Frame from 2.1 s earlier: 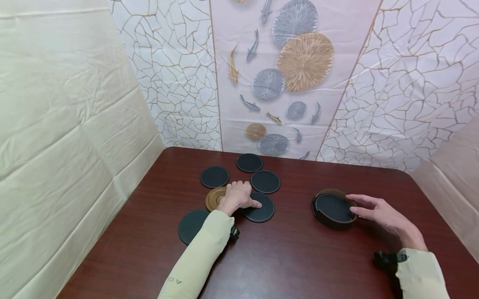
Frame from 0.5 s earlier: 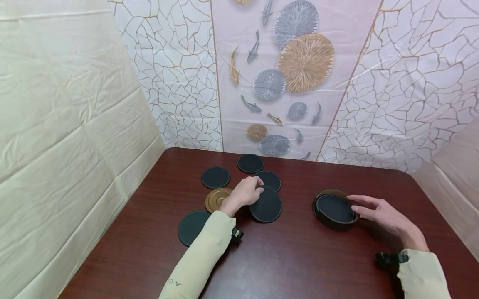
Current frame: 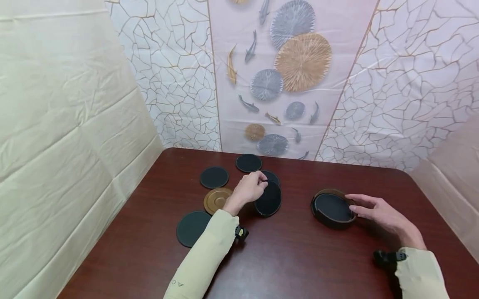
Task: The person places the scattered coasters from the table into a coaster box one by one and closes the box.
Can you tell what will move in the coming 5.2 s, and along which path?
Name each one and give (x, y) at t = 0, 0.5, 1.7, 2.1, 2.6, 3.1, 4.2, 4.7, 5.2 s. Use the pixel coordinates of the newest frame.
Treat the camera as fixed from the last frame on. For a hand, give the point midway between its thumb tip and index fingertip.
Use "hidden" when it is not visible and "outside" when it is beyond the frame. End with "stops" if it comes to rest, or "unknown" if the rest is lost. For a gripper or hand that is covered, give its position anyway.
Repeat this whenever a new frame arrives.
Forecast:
round black coaster: (268, 199) (283, 194) (319, 194) (326, 199) (333, 204) stops
left hand: (272, 181) (281, 179) (309, 188) (317, 192) (323, 199) (319, 197) (283, 182) (266, 174) (259, 178)

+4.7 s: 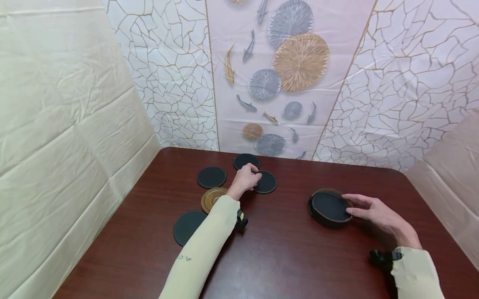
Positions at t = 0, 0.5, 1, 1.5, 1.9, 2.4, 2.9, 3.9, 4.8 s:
round black coaster: (264, 182) (264, 182) (263, 182) (267, 187) (268, 186) (269, 190) (273, 190) (294, 192) (315, 198)
left hand: (264, 173) (257, 178) (257, 177) (262, 184) (262, 181) (264, 179) (268, 177) (287, 179) (305, 185)

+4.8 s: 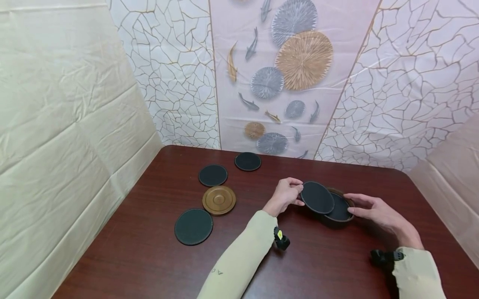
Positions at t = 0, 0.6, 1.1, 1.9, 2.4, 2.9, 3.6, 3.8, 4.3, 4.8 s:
round black coaster: (317, 198) (327, 199) (333, 203) stops
left hand: (307, 184) (317, 186) (324, 193) (305, 185) (282, 178) (261, 169) (248, 169) (246, 165) (245, 164) (245, 169)

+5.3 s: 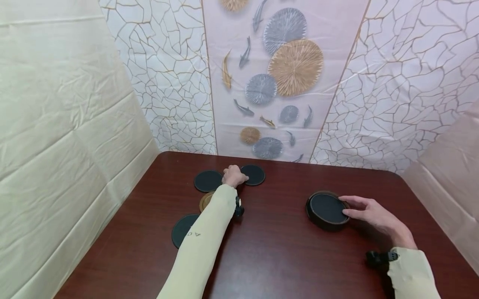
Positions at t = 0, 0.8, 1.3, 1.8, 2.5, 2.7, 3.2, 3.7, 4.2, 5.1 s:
round black coaster: (252, 175) (255, 175) (252, 177) (262, 179) (282, 185) (287, 188) (299, 190) (309, 198) (318, 201) (327, 206)
left hand: (246, 174) (249, 173) (244, 171) (256, 171) (273, 176) (278, 178) (289, 180) (299, 187) (307, 192) (314, 201)

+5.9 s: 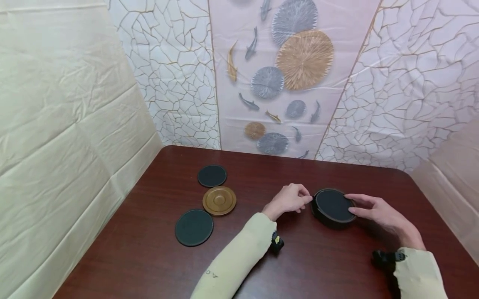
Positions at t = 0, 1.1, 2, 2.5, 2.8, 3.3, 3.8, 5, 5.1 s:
round black coaster: (213, 176) (213, 176) (213, 176) (213, 176) (212, 176) (212, 177) (209, 180) (204, 180) (204, 180)
left hand: (315, 198) (262, 173) (217, 162) (206, 170) (205, 173) (205, 182) (201, 184) (201, 177) (202, 177)

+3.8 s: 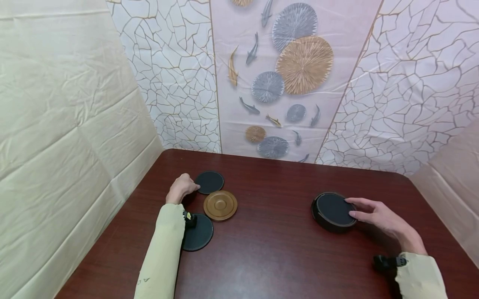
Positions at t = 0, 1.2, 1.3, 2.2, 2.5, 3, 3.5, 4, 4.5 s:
round black coaster: (210, 183) (204, 183) (204, 184) (209, 177) (212, 175) (225, 173) (241, 176) (258, 176) (272, 179)
left hand: (202, 187) (202, 180) (202, 180) (203, 168) (206, 166) (217, 166) (233, 169) (249, 170) (262, 172)

